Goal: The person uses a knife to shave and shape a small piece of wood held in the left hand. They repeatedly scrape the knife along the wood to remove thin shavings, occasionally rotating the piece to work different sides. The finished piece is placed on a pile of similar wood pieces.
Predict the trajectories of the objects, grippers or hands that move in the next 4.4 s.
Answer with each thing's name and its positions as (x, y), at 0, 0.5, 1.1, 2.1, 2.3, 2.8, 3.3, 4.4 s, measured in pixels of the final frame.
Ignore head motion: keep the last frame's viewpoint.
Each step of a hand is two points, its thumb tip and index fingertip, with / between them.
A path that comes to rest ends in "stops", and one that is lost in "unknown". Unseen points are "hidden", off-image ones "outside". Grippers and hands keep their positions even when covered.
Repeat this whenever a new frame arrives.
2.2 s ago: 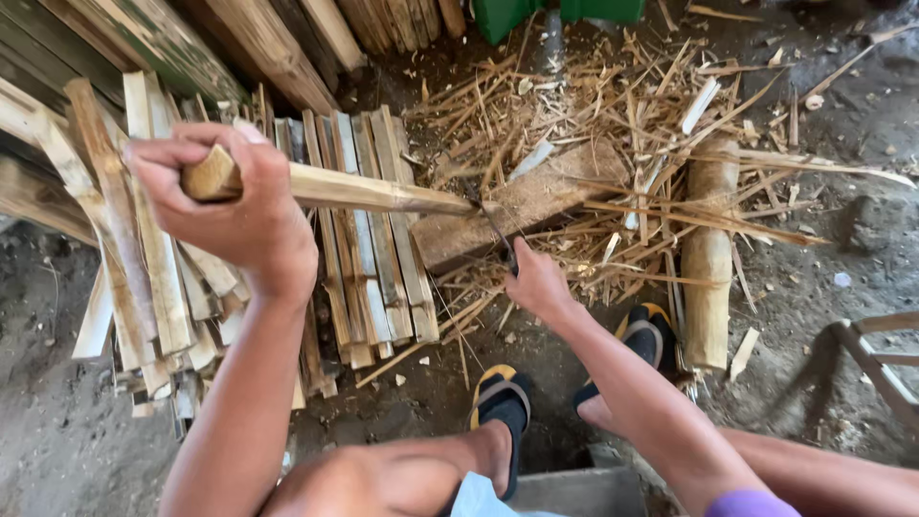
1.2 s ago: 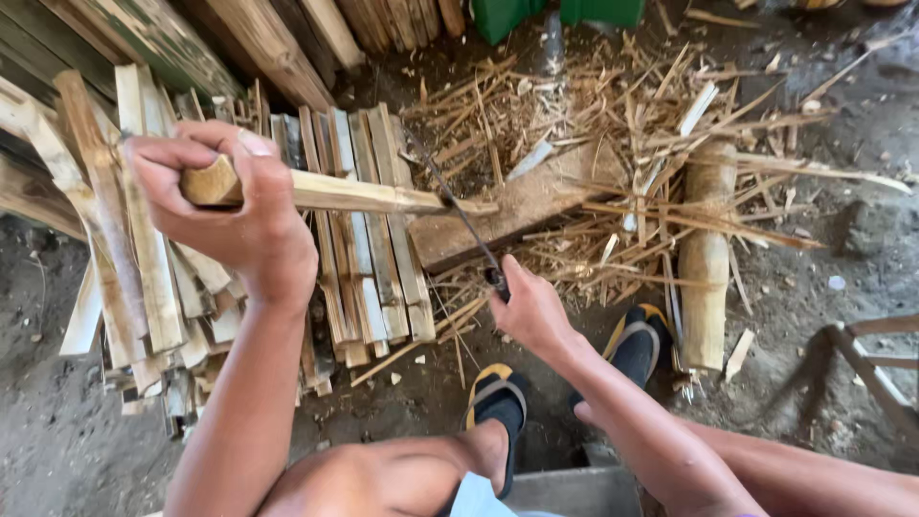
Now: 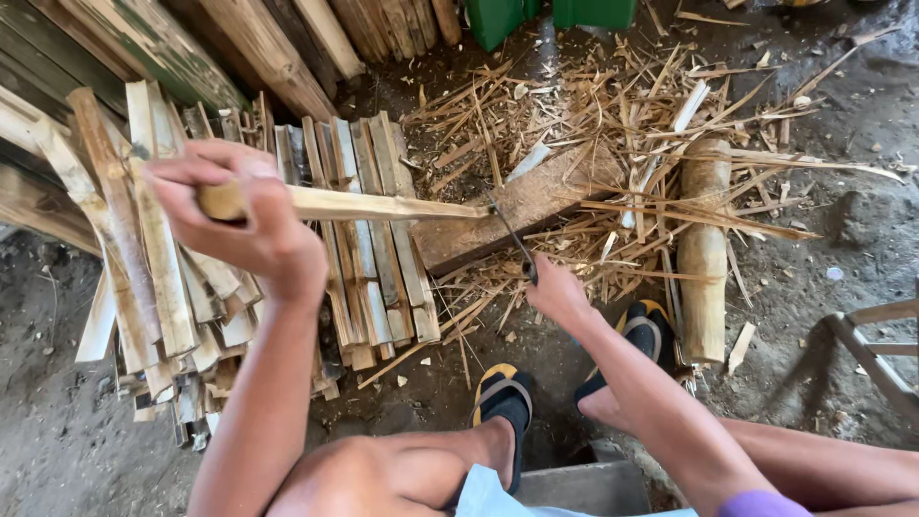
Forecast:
split bamboo stick: (352, 205) (412, 228) (408, 222) (406, 216) (389, 209) (375, 203) (373, 214) (367, 216)
long knife with black handle: (508, 227) (451, 217) (419, 229) (412, 219) (437, 212) (439, 212) (471, 225) (501, 229)
left hand: (258, 164)/(230, 179) (377, 219)/(335, 226) (350, 212)/(312, 223) (340, 201)/(308, 213) (312, 187)/(283, 200) (297, 185)/(269, 201) (281, 181)/(254, 193) (303, 199)/(274, 204)
right hand: (534, 283)/(542, 269) (497, 330)/(517, 316) (491, 337)/(506, 314) (490, 330)/(503, 309) (483, 313)/(500, 296) (496, 307)/(506, 292) (515, 295)/(525, 281) (522, 293)/(526, 280)

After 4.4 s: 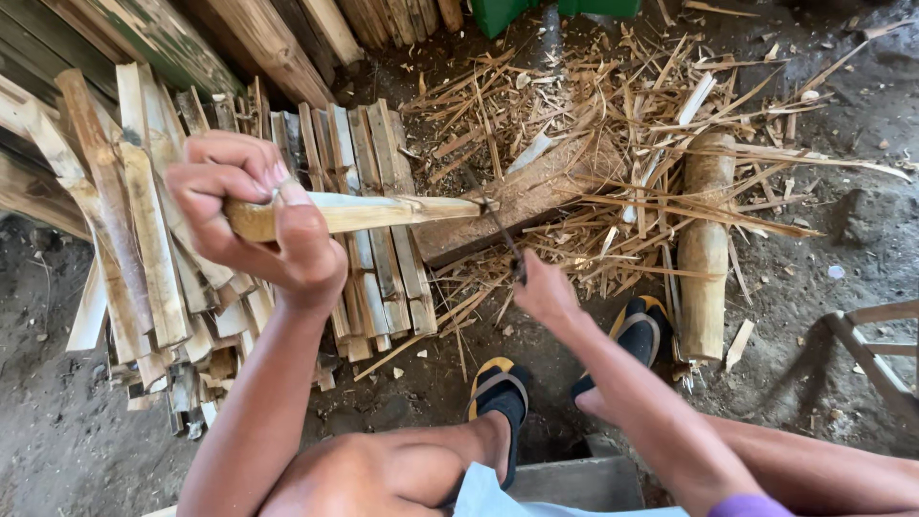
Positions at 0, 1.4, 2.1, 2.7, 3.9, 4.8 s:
split bamboo stick: (359, 213) (353, 125) (363, 206) (357, 207) (331, 192) (352, 213)
long knife with black handle: (497, 223) (541, 231) (438, 224) (470, 221) (429, 205) (516, 224)
left hand: (291, 195)/(261, 201) (427, 130)/(416, 128) (321, 174)/(317, 188) (313, 180)/(307, 191) (277, 156)/(272, 172) (310, 172)/(311, 172)
right hand: (518, 288)/(522, 274) (549, 303)/(559, 285) (476, 302)/(488, 288) (482, 287)/(489, 274) (480, 285)/(491, 271) (534, 293)/(543, 273)

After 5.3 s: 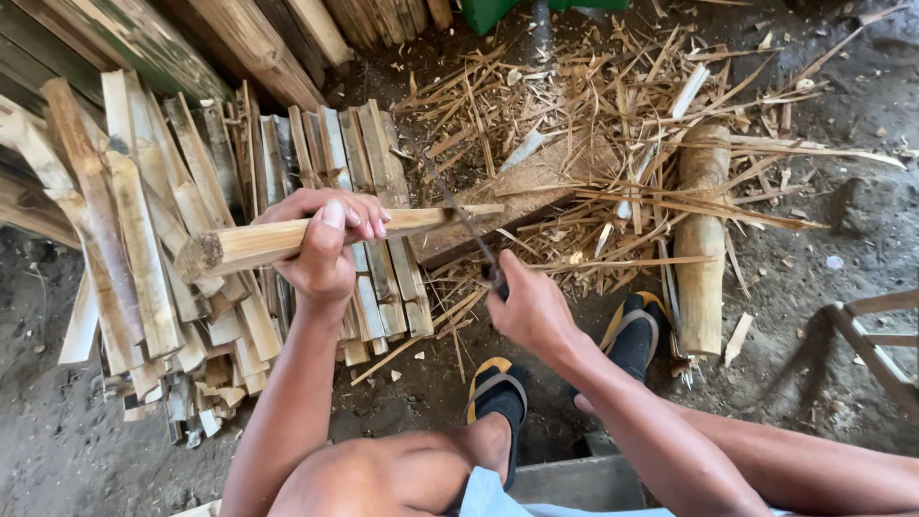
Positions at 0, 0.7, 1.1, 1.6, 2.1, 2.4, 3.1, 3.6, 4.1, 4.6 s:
long knife with black handle: (467, 223) (475, 221) (482, 207) (508, 219) (527, 222) (511, 225) (487, 230) (518, 224) (560, 233) (448, 226)
left hand: (331, 213)/(355, 220) (322, 206)/(338, 215) (312, 201)/(328, 213) (314, 202)/(332, 209) (320, 206)/(338, 209) (336, 220)/(359, 226) (301, 222)/(322, 226) (297, 211)/(314, 217) (318, 195)/(336, 200) (306, 206)/(323, 218)
right hand: (495, 300)/(503, 284) (494, 271)/(506, 254) (502, 270)/(515, 250) (525, 264)/(536, 241) (546, 277)/(554, 255) (539, 296)/(543, 274) (515, 284)/(521, 271) (540, 278)/(551, 260) (558, 270)/(574, 245) (490, 294)/(500, 286)

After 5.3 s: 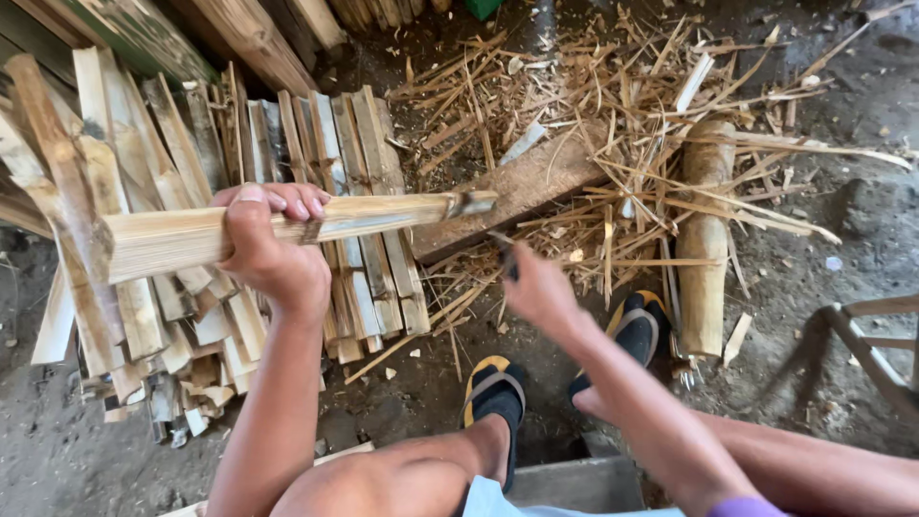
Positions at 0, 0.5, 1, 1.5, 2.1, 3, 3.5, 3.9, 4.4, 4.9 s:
split bamboo stick: (316, 221) (307, 217) (301, 217) (290, 224) (340, 207) (345, 187) (345, 185) (346, 184) (349, 190) (332, 201)
long knife with black handle: (482, 223) (469, 222) (445, 216) (456, 216) (518, 242) (481, 208) (489, 209) (514, 214) (435, 211) (440, 223)
left hand: (265, 196)/(283, 214) (242, 188)/(258, 207) (242, 181)/(256, 205) (230, 178)/(246, 207) (319, 175)/(296, 161) (339, 141)/(319, 152) (335, 138)/(303, 147) (338, 146)/(306, 149) (346, 156)/(338, 163) (307, 156)/(306, 177)
right hand: (517, 285)/(520, 269) (499, 286)/(505, 277) (492, 289)/(497, 279) (498, 297)/(512, 266) (534, 301)/(544, 284) (499, 282)/(514, 275) (509, 275)/(522, 259) (528, 281)/(533, 267) (499, 313)/(512, 300) (499, 310)/(510, 300)

